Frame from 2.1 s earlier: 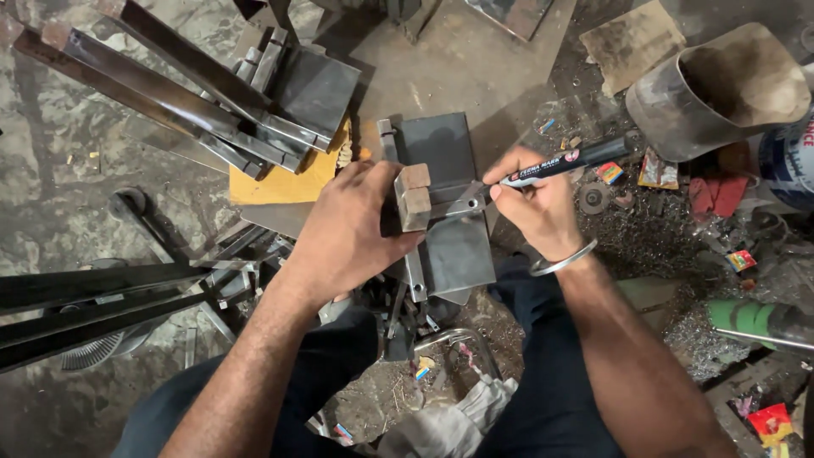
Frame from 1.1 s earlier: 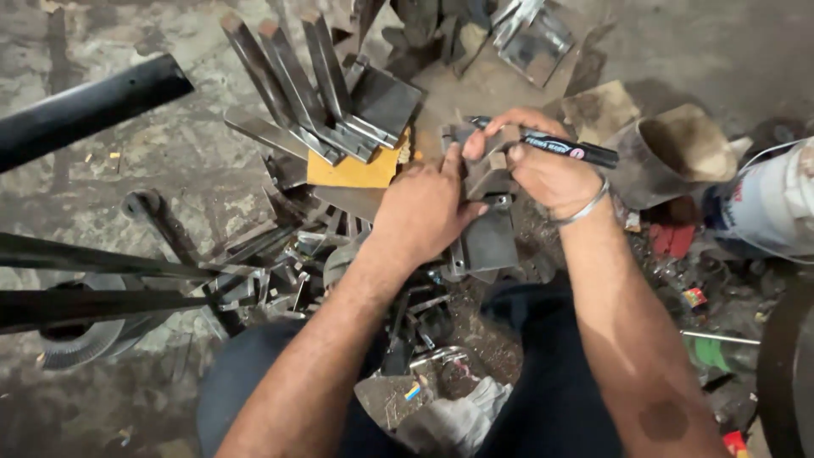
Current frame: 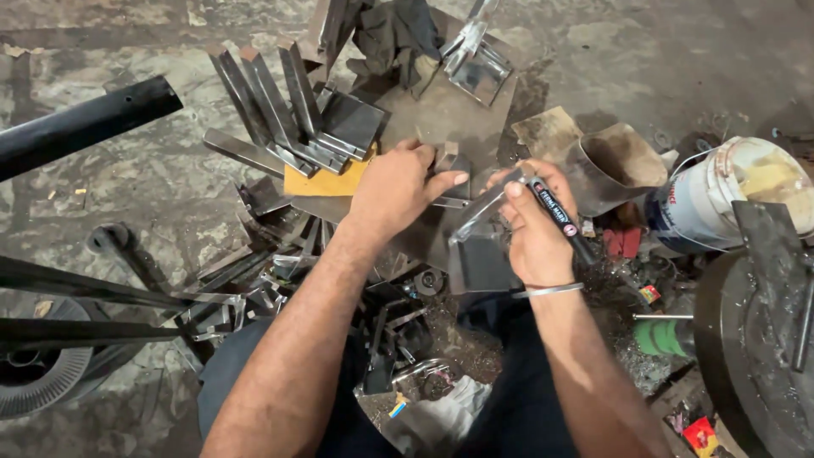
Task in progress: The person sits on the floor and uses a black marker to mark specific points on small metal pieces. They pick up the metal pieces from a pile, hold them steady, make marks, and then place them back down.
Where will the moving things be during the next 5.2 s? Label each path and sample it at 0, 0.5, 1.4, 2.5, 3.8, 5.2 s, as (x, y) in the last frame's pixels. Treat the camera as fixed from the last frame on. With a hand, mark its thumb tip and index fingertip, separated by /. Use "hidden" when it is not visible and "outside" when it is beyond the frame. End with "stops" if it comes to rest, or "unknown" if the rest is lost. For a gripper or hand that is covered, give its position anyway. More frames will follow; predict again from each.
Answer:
black marker: (557, 214) (536, 214) (522, 205) (609, 149) (490, 216) (504, 244)
steel corner bracket with drilled holes: (445, 184) (447, 178) (446, 177) (455, 212) (469, 220) (467, 216)
steel corner bracket with dark plate: (483, 248) (467, 244) (452, 238) (518, 190) (472, 156) (472, 162)
left hand: (464, 180)/(429, 168) (458, 170)/(428, 163) (451, 163)/(426, 164) (444, 185)/(429, 178) (471, 194)/(450, 119) (458, 189)/(443, 188)
right hand: (509, 188)/(521, 164) (489, 196)/(497, 172) (469, 187)/(482, 163) (558, 132)/(573, 105) (463, 215)/(469, 180) (487, 215)/(499, 200)

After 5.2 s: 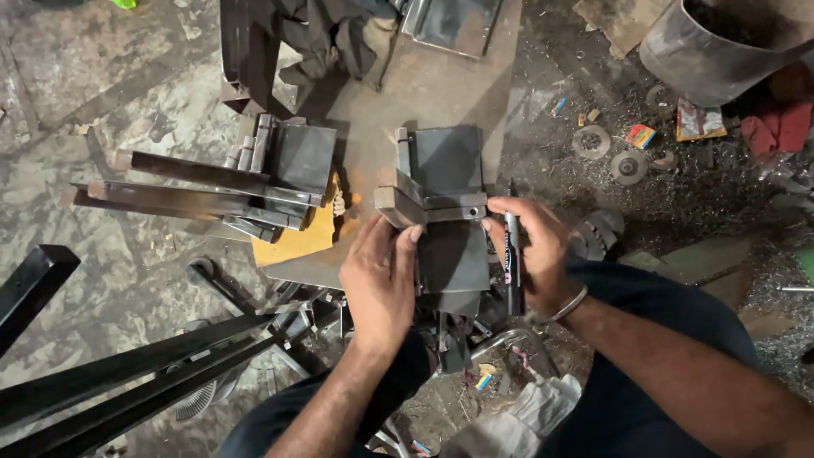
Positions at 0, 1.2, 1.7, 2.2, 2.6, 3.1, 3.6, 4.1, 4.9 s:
black marker: (513, 261) (489, 235) stops
left hand: (414, 227)/(401, 223) (413, 232)/(398, 205) (419, 229)/(394, 211) (420, 233)/(396, 209) (421, 232)/(399, 208) (415, 227)/(415, 222) (419, 232)/(405, 235) (366, 168)/(382, 147) (401, 196)/(411, 136)
right hand: (487, 220)/(498, 200) (476, 221)/(470, 189) (477, 220)/(470, 188) (473, 226)/(471, 192) stops

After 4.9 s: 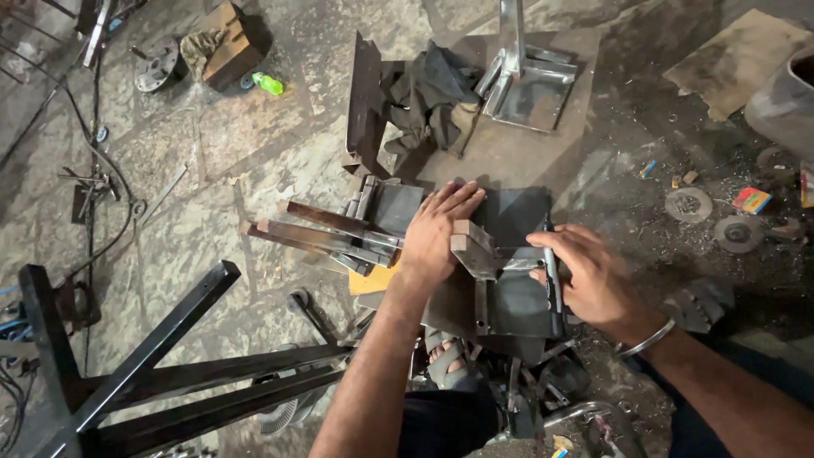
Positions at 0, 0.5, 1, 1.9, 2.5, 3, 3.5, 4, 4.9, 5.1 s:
black marker: (553, 280) (554, 282) (551, 284) (543, 280) (536, 281) (607, 253) (598, 232) stops
steel corner bracket with dark plate: (511, 221) (509, 221) (510, 223) (498, 220) (489, 226) (454, 237) (463, 223) (467, 220) stops
left hand: (471, 240)/(483, 190) (426, 197)/(434, 177) (454, 227)/(476, 216) (450, 220)/(474, 220) (442, 220)/(467, 221) (423, 214)/(445, 218) (431, 219)/(453, 221) stops
right hand: (532, 274)/(535, 237) (532, 272)/(535, 238) (533, 275)/(534, 238) (525, 273)/(527, 239) (517, 276)/(518, 238) (553, 241)/(550, 215) (538, 251)/(540, 240) stops

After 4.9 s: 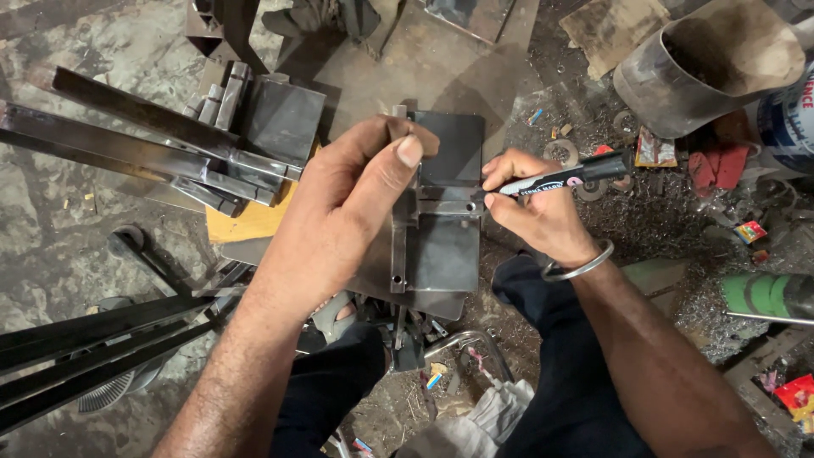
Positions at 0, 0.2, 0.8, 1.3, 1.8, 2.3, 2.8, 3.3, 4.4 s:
black marker: (557, 179) (558, 177) (563, 177) (603, 158) (606, 159) (612, 157) (604, 162) (592, 169) outside
steel corner bracket with dark plate: (446, 153) (448, 153) (450, 151) (454, 152) (406, 101) (352, 60) (305, 113) (333, 126) (333, 126)
shiny welded steel bracket: (468, 14) (468, 14) (468, 14) (468, 14) (468, 14) (468, 14) (468, 14) (468, 14) outside
left hand: (410, 147)/(429, 148) (412, 144)/(430, 149) (414, 147)/(431, 151) (412, 125)/(458, 158) (165, 6)/(227, 102) (17, 21)/(123, 113) outside/(213, 85) outside (344, 100)/(354, 105)
right hand: (490, 201)/(494, 190) (491, 196)/(495, 185) (492, 187)/(497, 176) (560, 131)/(552, 112) (566, 130)/(555, 112) (567, 133)/(556, 115) (559, 138)/(550, 120) (551, 149)/(541, 128) outside

